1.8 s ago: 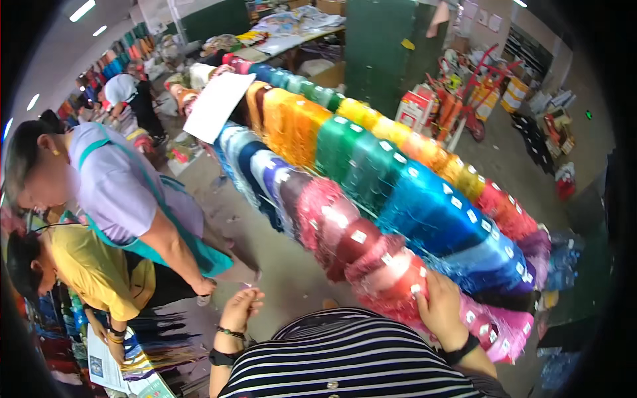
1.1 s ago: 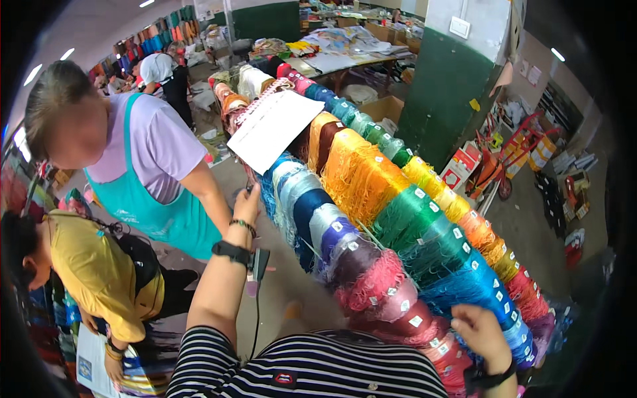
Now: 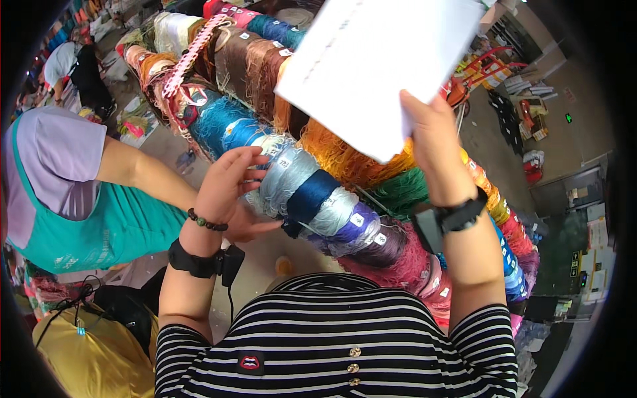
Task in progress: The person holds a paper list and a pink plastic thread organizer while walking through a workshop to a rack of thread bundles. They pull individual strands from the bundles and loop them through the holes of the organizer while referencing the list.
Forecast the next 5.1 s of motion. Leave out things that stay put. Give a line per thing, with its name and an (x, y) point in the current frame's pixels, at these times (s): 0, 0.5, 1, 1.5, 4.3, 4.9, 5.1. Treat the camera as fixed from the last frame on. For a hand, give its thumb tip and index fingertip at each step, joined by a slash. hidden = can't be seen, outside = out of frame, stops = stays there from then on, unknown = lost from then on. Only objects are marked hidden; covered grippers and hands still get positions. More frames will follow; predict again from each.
white printed paper list: (378, 68) (463, 172) (441, 198) (441, 205) (538, 293) (491, 279) (492, 283)
pink organizer with threads: (194, 54) (194, 54) (182, 46) (198, 43) (514, 291) (512, 298) (513, 300)
left hand: (247, 153)/(257, 150) (168, 101)/(176, 107) (155, 89)/(161, 90) (169, 72)/(176, 67) (507, 219)/(507, 176) (470, 201)/(470, 171) (451, 221)/(441, 190)
right hand: (403, 93)/(399, 80) (479, 207)/(479, 195) (460, 237)/(459, 224) (456, 238)/(455, 230) (508, 312)/(507, 305) (494, 312)/(493, 306) (495, 312)/(494, 305)

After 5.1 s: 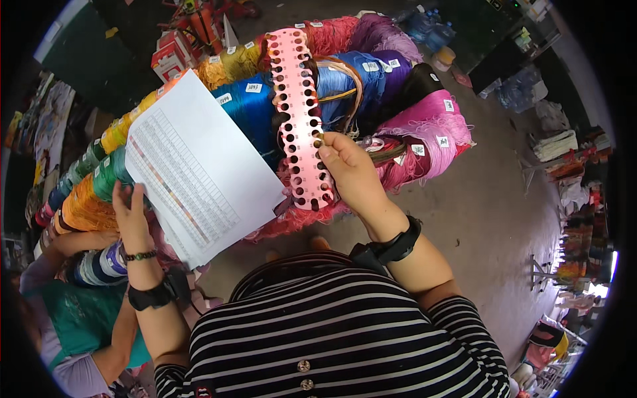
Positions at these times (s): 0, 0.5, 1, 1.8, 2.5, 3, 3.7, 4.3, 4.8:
white printed paper list: (202, 169) (205, 170) (205, 171) (202, 137) (497, 212) (472, 226) (518, 331) (524, 379) outside
pink organizer with threads: (300, 117) (297, 118) (300, 115) (501, 168) (527, 390) outside outside outside outside
left hand: (137, 186)/(120, 181) (157, 192)/(161, 186) (157, 195)/(163, 188) (140, 178)/(146, 161) (466, 183)/(471, 160) (450, 168)/(456, 159) (530, 311)/(529, 307) (534, 368)/(535, 365) outside
right hand: (320, 151)/(311, 146) (320, 148)/(308, 141) (325, 152)/(313, 146) (494, 234)/(490, 212) outside outside outside outside outside

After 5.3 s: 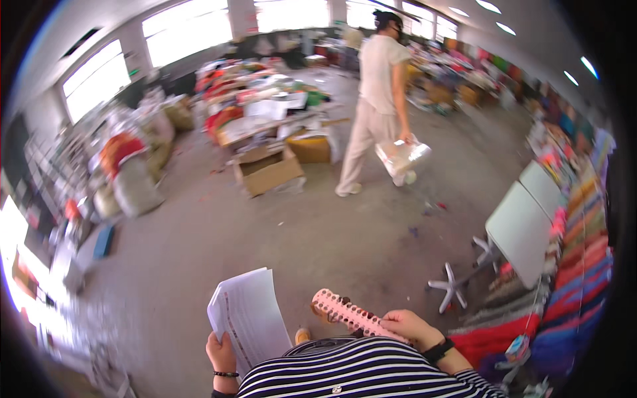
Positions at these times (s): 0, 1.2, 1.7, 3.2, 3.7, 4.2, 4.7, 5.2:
white printed paper list: (249, 320) hidden (368, 109) (344, 89) (320, 71) (315, 69) (301, 65) (293, 60)
pink organizer with threads: (356, 316) (403, 120) (416, 97) (360, 62) (343, 56) (332, 51) (319, 49) (311, 48)
left hand: (224, 333)/(222, 330) (326, 152)/(322, 155) (362, 107)/(360, 108) (344, 88)/(345, 90) (318, 70)/(317, 71) (315, 68)/(315, 69) (300, 65)/(299, 65) (292, 59)/(291, 60)
right hand: (382, 324)/(382, 327) (416, 120)/(415, 123) (423, 96)/(422, 99) (364, 59)/(364, 61) (347, 54)/(348, 56) (335, 50)/(335, 50) (321, 47)/(321, 48) (313, 47)/(312, 48)

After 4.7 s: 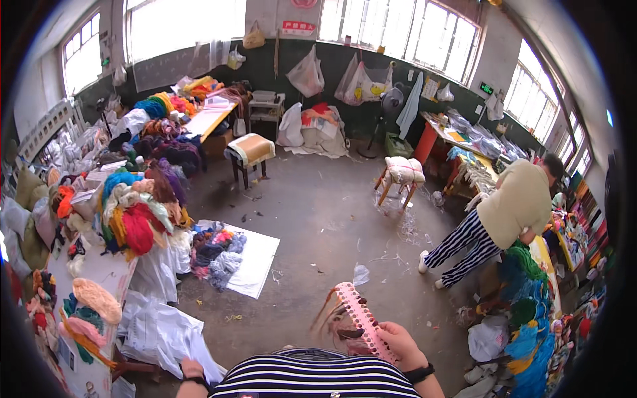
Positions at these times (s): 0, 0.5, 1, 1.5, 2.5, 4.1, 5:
white printed paper list: (204, 356) (242, 242) (255, 206) (252, 144) (232, 136) (230, 123) (229, 125)
pink organizer with threads: (365, 321) (370, 205) (345, 130) (328, 105) (252, 75) (207, 104) (207, 104)
empty pink thread organizer: hidden hidden hidden hidden (229, 82) (204, 133) (211, 115)
left hand: (195, 356)/(192, 356) (229, 248)/(227, 248) (248, 210)/(246, 212) (243, 142)/(241, 144) (230, 135)/(228, 138) (232, 116)/(233, 119) (237, 120)/(236, 123)
right hand: (379, 331)/(374, 331) (377, 203)/(374, 206) (348, 128)/(348, 129) (331, 103)/(330, 102) (253, 74)/(252, 75) (210, 126)/(205, 125) (213, 105)/(209, 107)

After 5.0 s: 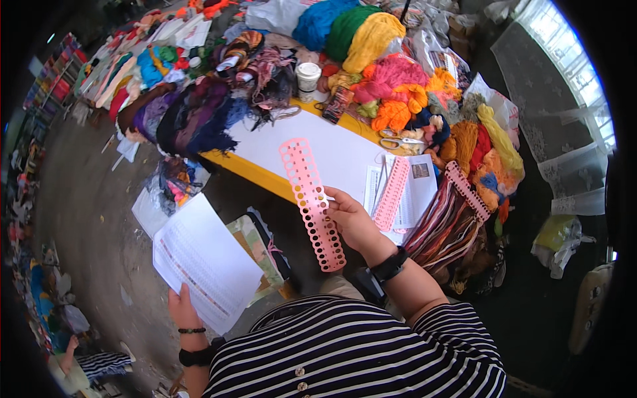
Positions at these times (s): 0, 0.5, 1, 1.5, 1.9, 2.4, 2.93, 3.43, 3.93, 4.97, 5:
white printed paper list: (206, 261) (184, 271) (199, 265) (215, 272) (206, 282) (194, 304) (186, 312) (153, 359) (144, 372) (72, 289) (71, 288)
empty pink thread organizer: (313, 204) (280, 207) (299, 218) (307, 217) (292, 214) (264, 236) (240, 245) (189, 291) (162, 306) (95, 249) (93, 248)
left hand: (183, 285)/(183, 280) (162, 299)/(163, 291) (176, 299)/(173, 291) (194, 304)/(193, 297) (191, 316)/(188, 308) (188, 341)/(186, 336) (188, 340)/(187, 337) (159, 377)/(159, 373) (152, 389)/(151, 384) (75, 306)/(75, 303) (73, 304)/(73, 301)
right hand: (326, 212)/(319, 190) (288, 205)/(279, 194) (322, 213)/(316, 212) (320, 208)/(318, 207) (305, 210)/(302, 207) (256, 248)/(245, 225) (234, 273)/(212, 247) (177, 328)/(164, 312) (156, 345)/(142, 332) (81, 265)/(78, 256) (80, 264)/(77, 255)

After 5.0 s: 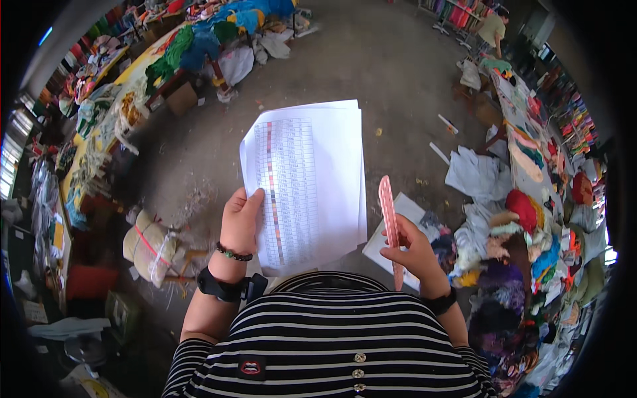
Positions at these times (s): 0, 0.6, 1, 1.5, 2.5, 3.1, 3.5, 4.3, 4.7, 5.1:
white printed paper list: (304, 186) (336, 57) (378, 26) (399, 11) outside outside outside outside outside outside
empty pink thread organizer: (392, 233) (409, 108) (449, 74) (458, 55) (452, 19) (449, 13) (449, 8) (449, 3) outside outside
left hand: (259, 192)/(266, 190) (305, 54)/(309, 56) (356, 20)/(358, 22) (385, 6)/(386, 7) outside outside outside outside outside outside
right hand: (382, 252)/(390, 218) (402, 117)/(410, 102) (452, 69)/(450, 73) (457, 53)/(456, 56) (453, 16)/(453, 19) (451, 12)/(451, 14) (450, 6)/(451, 9) (449, 2)/(450, 4) outside outside

